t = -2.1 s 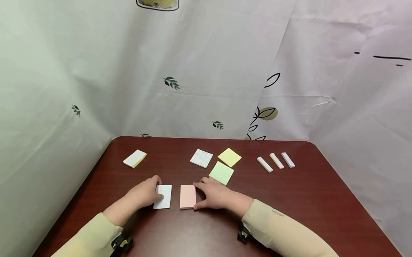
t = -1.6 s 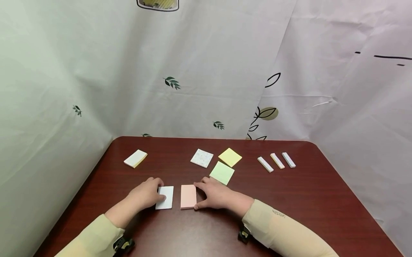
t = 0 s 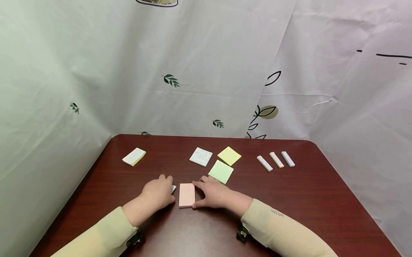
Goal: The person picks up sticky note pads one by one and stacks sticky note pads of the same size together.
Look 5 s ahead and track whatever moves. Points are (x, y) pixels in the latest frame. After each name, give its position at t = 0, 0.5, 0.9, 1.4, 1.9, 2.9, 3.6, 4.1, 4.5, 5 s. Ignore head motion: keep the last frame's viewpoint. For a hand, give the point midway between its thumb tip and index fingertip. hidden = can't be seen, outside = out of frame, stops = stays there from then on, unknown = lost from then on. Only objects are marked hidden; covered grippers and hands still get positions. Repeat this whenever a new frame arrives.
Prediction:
light blue rectangular sticky note pad: (168, 194) (167, 190) (164, 190) (160, 189) (164, 193) (164, 194) (164, 195) (163, 194) stops
left hand: (165, 192) (162, 189) (157, 184) (158, 183) (158, 189) (157, 191) (158, 195) (158, 196) (156, 194) (155, 188)

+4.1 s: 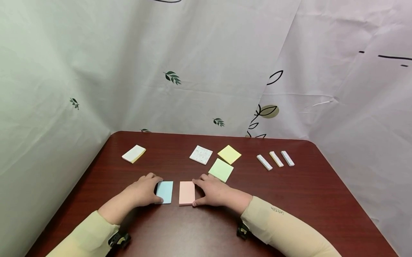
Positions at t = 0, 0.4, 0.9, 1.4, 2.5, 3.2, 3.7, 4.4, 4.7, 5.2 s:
light blue rectangular sticky note pad: (164, 192) (164, 192) (165, 189) (174, 187) (184, 193) stops
left hand: (158, 194) (156, 191) (156, 186) (165, 184) (175, 188) (178, 188) (177, 189) (173, 184) (164, 181) (156, 176)

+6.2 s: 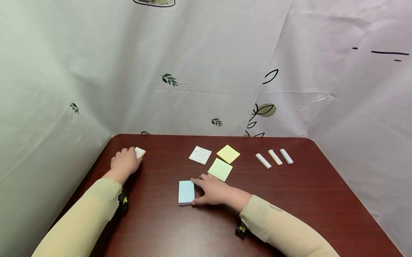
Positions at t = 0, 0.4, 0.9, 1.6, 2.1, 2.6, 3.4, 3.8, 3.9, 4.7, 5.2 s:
yellow rectangular sticky note pad: (135, 156) (135, 155) (138, 160) (153, 181) (159, 190) (160, 191) (161, 191) (163, 191) (163, 191) (159, 182) (158, 185)
left hand: (131, 156) (131, 156) (135, 161) (149, 183) (159, 191) (161, 191) (160, 191) (160, 192) (160, 192) (159, 184) (154, 181)

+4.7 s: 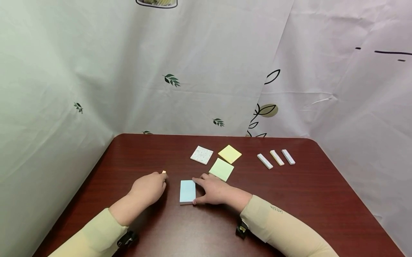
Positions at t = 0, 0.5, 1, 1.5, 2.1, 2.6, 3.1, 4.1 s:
yellow rectangular sticky note pad: (160, 181) (160, 184) (164, 184) (167, 193) (167, 194) (167, 193) (168, 193) (165, 183)
left hand: (160, 183) (156, 180) (158, 179) (162, 191) (163, 191) (164, 192) (164, 194) (160, 179)

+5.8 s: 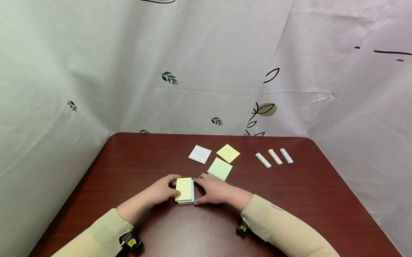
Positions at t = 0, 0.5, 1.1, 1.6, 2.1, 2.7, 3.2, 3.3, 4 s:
left hand: (176, 189) (179, 189) (179, 189) (177, 181) (172, 181) (165, 187) unknown
right hand: (190, 193) (190, 194) (190, 194) (192, 192) (221, 187) (252, 178) (251, 179) (249, 180) (223, 176)

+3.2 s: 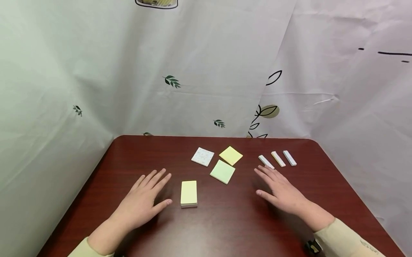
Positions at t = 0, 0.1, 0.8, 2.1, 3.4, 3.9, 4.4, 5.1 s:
green square sticky note pad: (223, 171) (223, 171) (223, 171) (225, 171) (223, 187) (222, 192) stops
right hand: (254, 182) (252, 183) (226, 179) (219, 175) (217, 193) (217, 198) stops

